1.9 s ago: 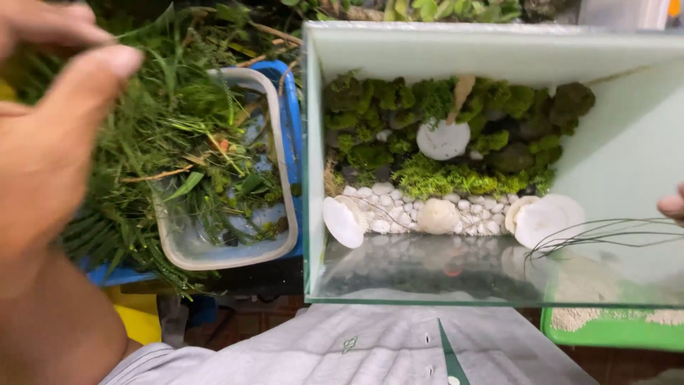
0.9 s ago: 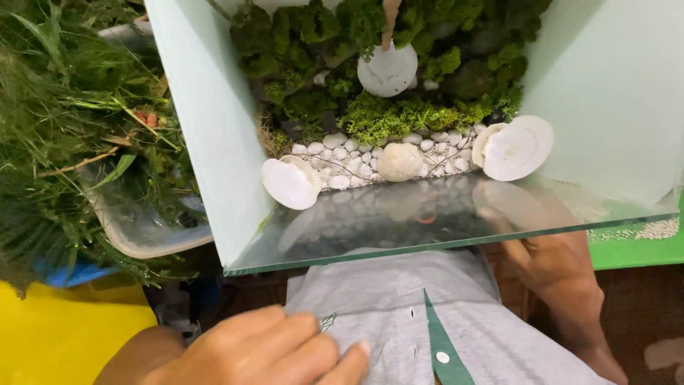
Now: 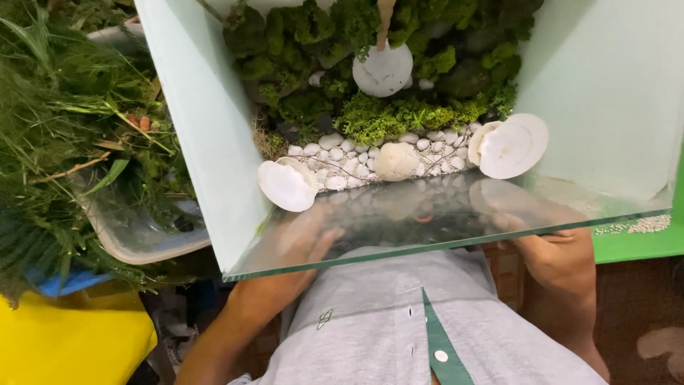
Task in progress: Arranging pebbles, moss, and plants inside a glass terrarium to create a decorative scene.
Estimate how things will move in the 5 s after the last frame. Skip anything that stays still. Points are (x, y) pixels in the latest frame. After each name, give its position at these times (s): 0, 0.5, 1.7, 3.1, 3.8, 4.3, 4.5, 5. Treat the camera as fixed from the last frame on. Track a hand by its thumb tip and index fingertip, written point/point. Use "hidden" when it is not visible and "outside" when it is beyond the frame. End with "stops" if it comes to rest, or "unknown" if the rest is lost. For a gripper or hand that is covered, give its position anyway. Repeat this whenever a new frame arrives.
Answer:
black-handled scissors: hidden hidden hidden hidden hidden (485, 276) (530, 274) (480, 280)
left hand: (334, 237)/(326, 206) (409, 266)/(419, 242) (398, 240)/(395, 226) (386, 217)/(385, 213) (379, 210)/(383, 209) (381, 220)/(376, 192) (369, 247)/(401, 234) (418, 282)/(423, 259)
right hand: (490, 212)/(486, 205) (432, 258)/(429, 239) (434, 235)/(440, 226) (443, 227)/(416, 217) (464, 226)/(442, 204) (514, 305)/(495, 279) (522, 267)/(500, 258) (476, 311)/(458, 259)

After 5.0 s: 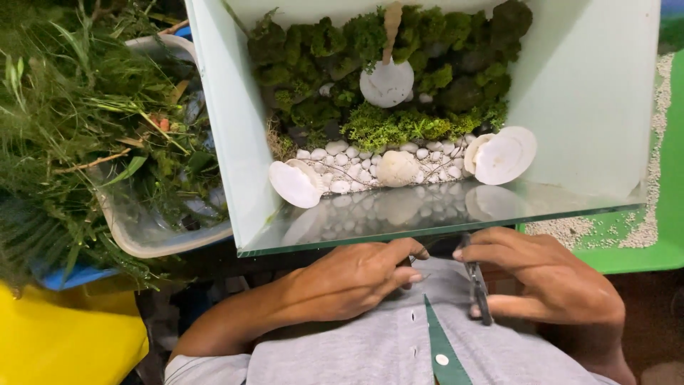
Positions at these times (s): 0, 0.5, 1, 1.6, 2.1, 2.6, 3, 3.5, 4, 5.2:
bunch of thin grass stems: (419, 260) (432, 259) (432, 257) (425, 256) (424, 264) (419, 278) (415, 325) (403, 310) (403, 298) (413, 287)
black-handled scissors: (477, 280) (488, 278) (484, 273) (487, 274) (486, 276) (496, 273) (487, 281) (477, 275) (461, 264) hidden
left hand: (418, 276)/(422, 258) (416, 279)/(430, 263) (411, 275)/(422, 261) (401, 274)/(416, 253) (399, 278)/(397, 276) (403, 285)/(419, 277) (429, 317)/(445, 291) (415, 303)/(424, 281) (418, 295)/(424, 274) (412, 287)/(424, 268)
right hand: (473, 310)/(455, 260) (501, 313)/(494, 272) (497, 306)/(478, 255) (496, 302)/(473, 258) (501, 293)/(469, 253) (502, 302)/(477, 260) (485, 324)/(464, 245) (499, 296)/(483, 242) (492, 283)/(471, 234) (476, 220)/(459, 217)

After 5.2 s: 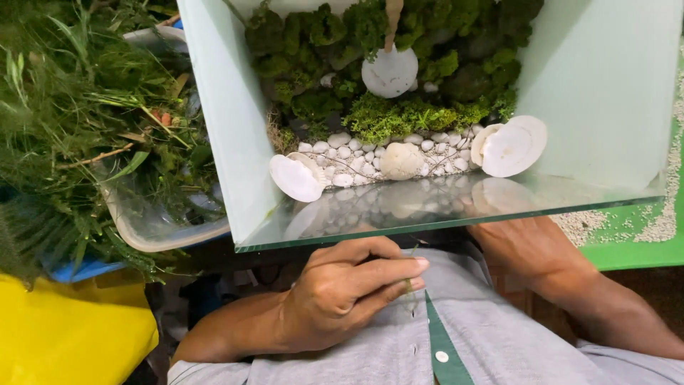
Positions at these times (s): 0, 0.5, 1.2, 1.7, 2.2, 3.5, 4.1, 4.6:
bunch of thin grass stems: (410, 282) (446, 266) (466, 279) (450, 282) hidden hidden hidden hidden
single thin green sprig: hidden hidden hidden (480, 284) (552, 39) hidden hidden hidden
left hand: (410, 283)/(423, 263) (437, 282)/(447, 268) (453, 292)/(461, 285) (449, 300)/(452, 269) (305, 317)/(304, 286) (304, 264)/(309, 224) (309, 262)/(311, 218) (317, 259)/(318, 217)
right hand: (480, 214)/(463, 211) (487, 223)/(451, 189) (511, 353)/(474, 288) (523, 318)/(503, 272) (638, 13)/(647, 40) (556, 25)/(565, 52) (546, 26)/(551, 54) (540, 40)/(547, 52)

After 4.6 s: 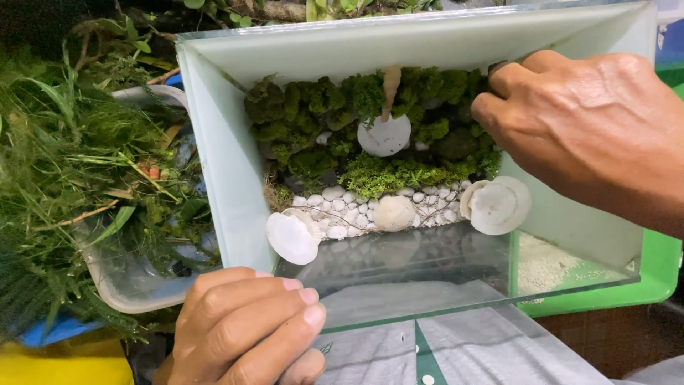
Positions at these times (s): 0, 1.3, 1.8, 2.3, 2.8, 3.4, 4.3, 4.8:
left hand: (322, 350)/(322, 305) (322, 358)/(325, 307) (327, 361)/(330, 309) (330, 361)/(333, 306) (330, 362)/(333, 308) (327, 361)/(330, 308) outside/(327, 347) (394, 277)/(390, 284)
right hand: (525, 109)/(531, 121) (525, 107)/(533, 129) (522, 107)/(524, 128) (536, 103)/(532, 120) (536, 96)/(534, 120) (499, 92)/(550, 103) (650, 332)/(643, 283) (466, 257)/(466, 238)

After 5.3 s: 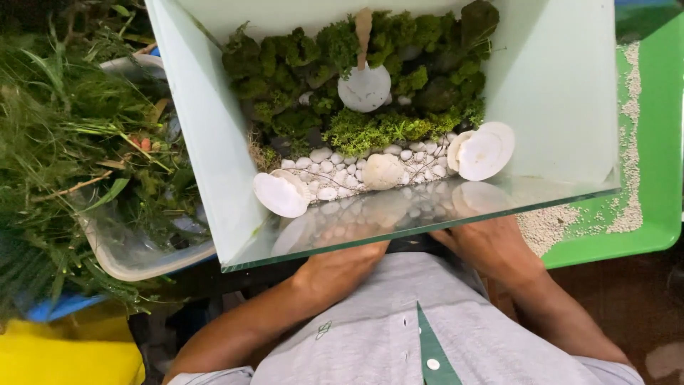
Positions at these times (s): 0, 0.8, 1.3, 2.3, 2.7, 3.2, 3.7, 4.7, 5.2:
left hand: (368, 216)/(364, 227) (344, 229)/(356, 201) (387, 237)/(410, 203) (410, 254)/(400, 247) (393, 232)/(408, 226) (343, 246)/(346, 239) (400, 273)/(414, 264) (394, 264)/(390, 267) (383, 273)/(401, 250)
right hand: (425, 226)/(443, 204) (475, 231)/(512, 240) (462, 213)/(465, 201) (446, 225)/(451, 206) (441, 238)/(440, 218) (461, 250)/(476, 245) (430, 274)/(430, 269) (474, 220)/(456, 194) (479, 222)/(457, 195)

